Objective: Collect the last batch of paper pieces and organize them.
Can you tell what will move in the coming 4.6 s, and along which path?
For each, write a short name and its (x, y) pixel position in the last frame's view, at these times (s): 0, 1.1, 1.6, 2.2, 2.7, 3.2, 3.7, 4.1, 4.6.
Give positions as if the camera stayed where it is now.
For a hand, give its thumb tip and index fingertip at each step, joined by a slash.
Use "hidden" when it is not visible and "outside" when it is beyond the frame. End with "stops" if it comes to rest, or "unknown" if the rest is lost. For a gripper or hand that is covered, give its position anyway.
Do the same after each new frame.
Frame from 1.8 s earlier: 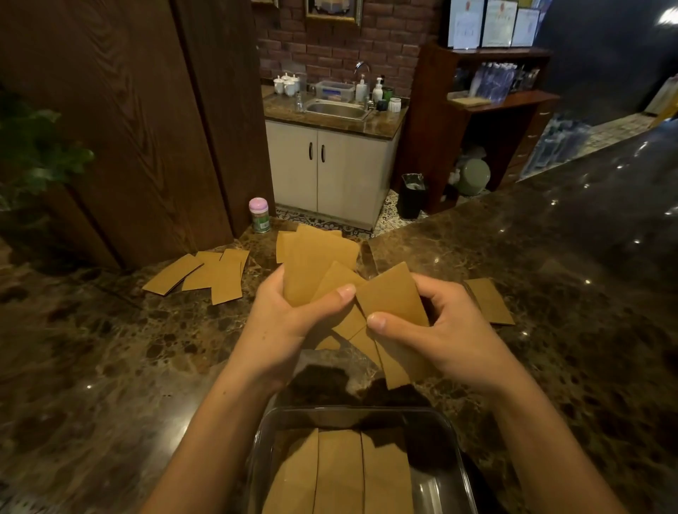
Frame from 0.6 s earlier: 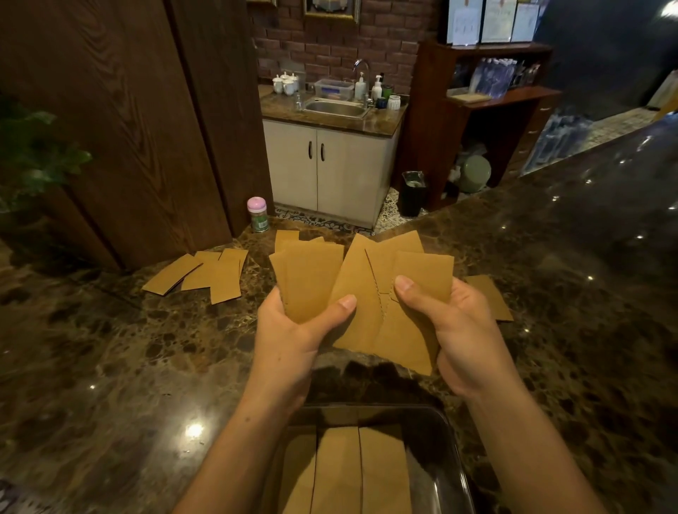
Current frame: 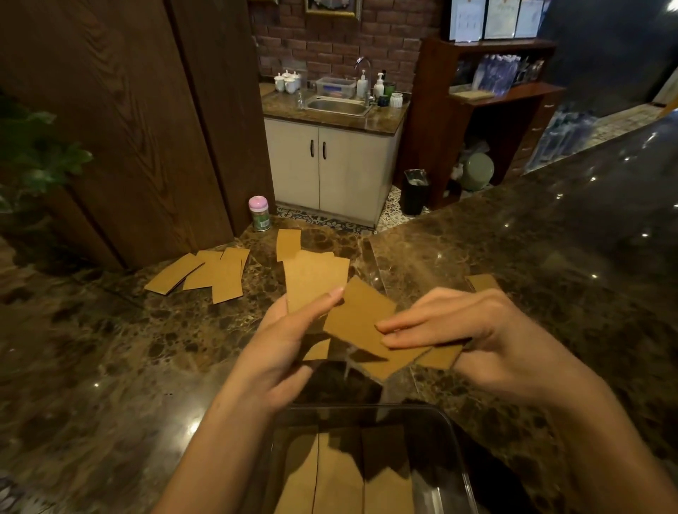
bunch of brown paper pieces: (355, 315) (369, 295) (372, 307) (365, 307) (346, 313) (378, 318) (357, 303) (374, 318) (370, 312)
left hand: (342, 297)/(344, 289) (333, 296)/(334, 276) (346, 314)/(337, 283) (344, 299)/(337, 272) (314, 276)/(347, 291) (359, 339)/(345, 293) (329, 295)/(306, 266) (361, 317)/(347, 282) (349, 304)/(341, 271)
right hand: (433, 347)/(384, 329) (406, 280)/(405, 259) (406, 299)/(394, 280) (387, 298)/(380, 278) (402, 324)/(378, 300) (410, 307)/(396, 293) (407, 296)/(394, 284) (395, 308)/(387, 293) (400, 294)/(390, 273)

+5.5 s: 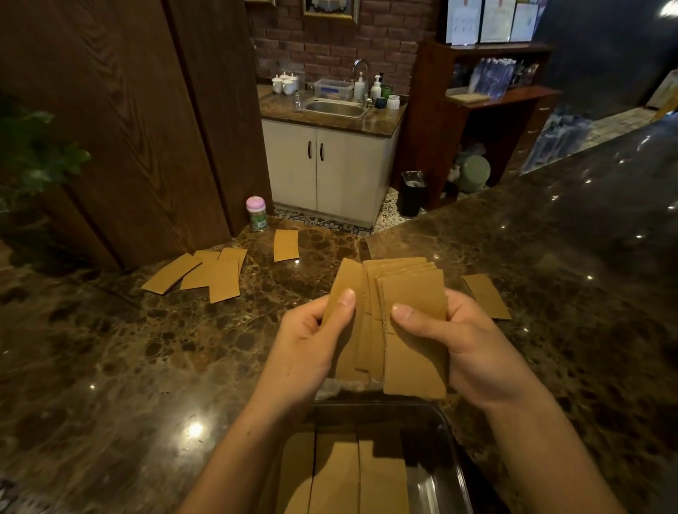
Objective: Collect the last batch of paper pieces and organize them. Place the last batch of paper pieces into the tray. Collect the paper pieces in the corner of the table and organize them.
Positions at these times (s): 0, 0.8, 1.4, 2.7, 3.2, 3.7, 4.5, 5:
bunch of brown paper pieces: (390, 323) (402, 327) (393, 319) (330, 511) (307, 486) (304, 481) (311, 478) (316, 465)
left hand: (347, 294)/(378, 308) (358, 334)/(353, 278) (315, 277)/(305, 258) unknown
right hand: (394, 306)/(379, 285) (421, 346)/(402, 314) (403, 326)/(387, 303) (341, 496)/outside outside/(308, 456) outside/(294, 477) outside/(315, 442) outside/(330, 465)

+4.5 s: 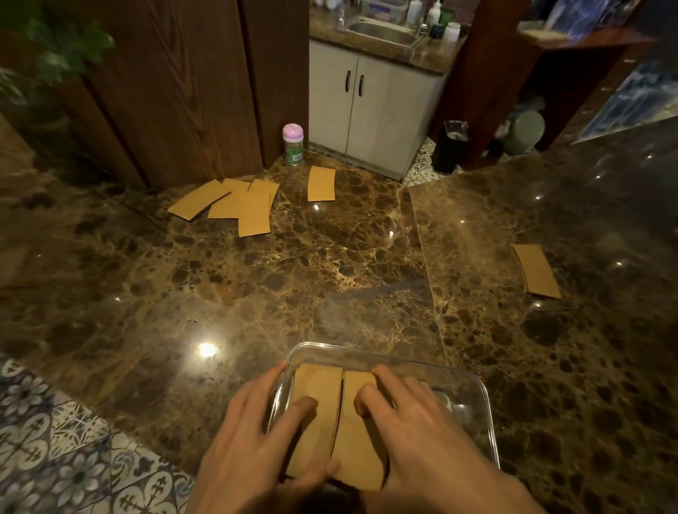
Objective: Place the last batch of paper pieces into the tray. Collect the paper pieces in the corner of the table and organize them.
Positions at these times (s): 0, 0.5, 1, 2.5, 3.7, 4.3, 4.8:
bunch of brown paper pieces: (339, 426) (341, 412) (322, 379) hidden hidden hidden hidden
pile of brown paper pieces: (233, 202) (233, 202) (233, 202) (259, 184) (346, 214) (360, 236) (374, 233)
brown paper piece: (321, 183) (321, 183) (321, 183) (280, 177) hidden hidden hidden
left hand: (340, 465)/(320, 414) (313, 455)/(315, 438) (308, 319)/(302, 293) (260, 191)/(255, 184) (347, 185)/(374, 189) (369, 247)/(355, 224) (388, 247)/(359, 217)
right hand: (345, 484)/(348, 394) (361, 474)/(357, 415) (342, 367)/(354, 367) (282, 187)/(289, 192) (326, 296)/(345, 210) (394, 247)/(393, 227) (418, 240)/(401, 236)

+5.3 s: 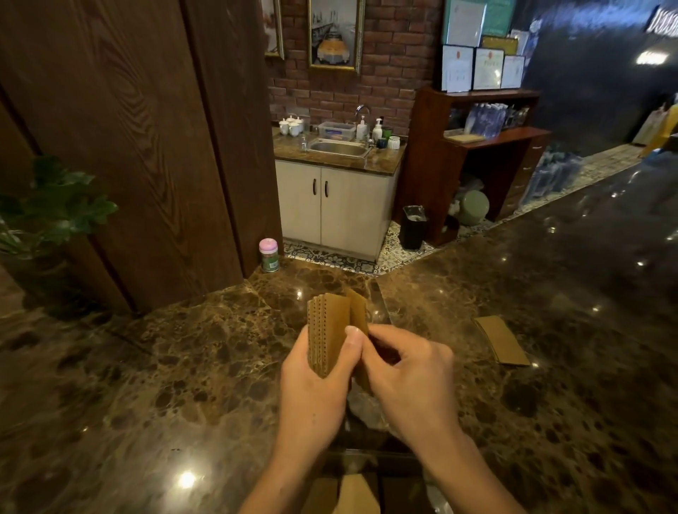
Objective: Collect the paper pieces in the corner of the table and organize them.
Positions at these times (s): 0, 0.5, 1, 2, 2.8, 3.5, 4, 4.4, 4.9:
pile of brown paper pieces: (335, 332) (353, 343) (359, 346) (357, 369) (360, 343) (357, 344) (344, 353) (366, 364) (367, 354)
left hand: (358, 331)/(358, 327) (343, 334)/(351, 321) (352, 354)/(339, 327) (354, 399)/(335, 351) (328, 342)/(336, 324) (332, 331)/(349, 340) (348, 373)/(330, 335) (364, 387)/(357, 353) (362, 355)/(347, 329)
right hand: (354, 333)/(349, 325) (378, 324)/(371, 307) (394, 334)/(392, 311) (411, 375)/(398, 369) (404, 330)/(396, 307) (400, 341)/(385, 318) (422, 410)/(382, 399) (397, 361)/(399, 362) (394, 347)/(377, 327)

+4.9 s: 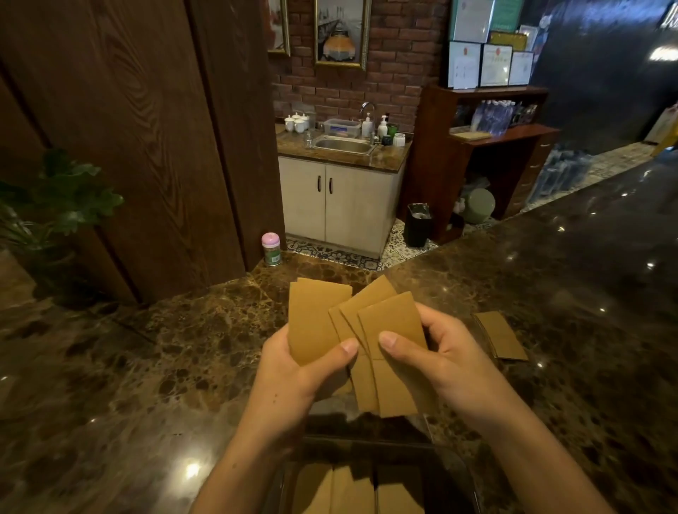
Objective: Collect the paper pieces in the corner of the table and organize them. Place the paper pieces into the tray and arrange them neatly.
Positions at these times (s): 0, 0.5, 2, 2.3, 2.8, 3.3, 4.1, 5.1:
pile of brown paper pieces: (360, 341) (360, 336) (367, 347) (372, 344) (385, 356) (374, 349) (415, 341) (346, 489)
left hand: (356, 342)/(342, 317) (336, 337)/(337, 313) (338, 332)/(322, 311) (349, 327)/(359, 311) (356, 367)/(351, 368) (355, 346)/(336, 283) (329, 327)/(342, 309) (326, 392)/(367, 415)
right hand: (387, 335)/(372, 315) (392, 329)/(376, 308) (405, 350)/(389, 337) (395, 330)/(381, 303) (405, 317)/(380, 309) (399, 314)/(381, 296) (439, 340)/(432, 297) outside/(356, 484)

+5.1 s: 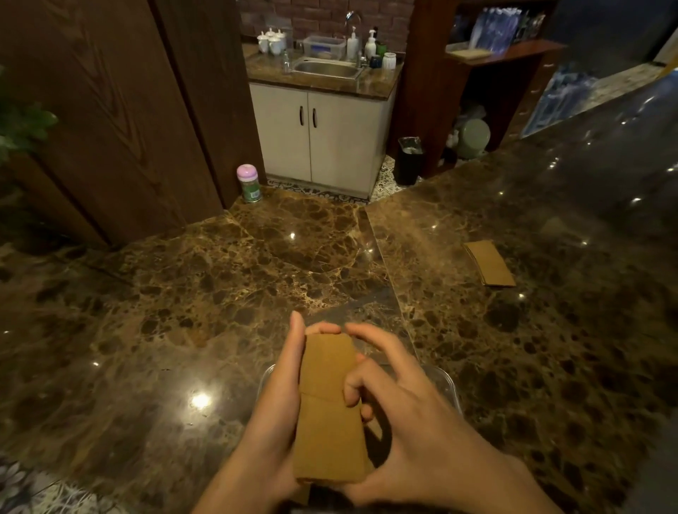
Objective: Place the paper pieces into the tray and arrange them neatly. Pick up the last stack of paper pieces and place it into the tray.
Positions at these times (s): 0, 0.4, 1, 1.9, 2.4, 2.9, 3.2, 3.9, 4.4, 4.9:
pile of brown paper pieces: (331, 408) (345, 454) (368, 446) (342, 433) (364, 431) (359, 425) (357, 425) (364, 400) stops
thin stack of brown paper pieces: (490, 263) (490, 263) (490, 263) (490, 263) (490, 263) (490, 263) (490, 263) (485, 259) (477, 258) (457, 252)
right hand: (325, 497)/(341, 403) (336, 502)/(336, 437) outside/(352, 416) (327, 495)/(329, 409) (402, 498)/(367, 393) (377, 473)/(358, 407) (372, 468)/(355, 396) (467, 268)/(500, 257) (474, 266)/(503, 256) (457, 263)/(456, 248)

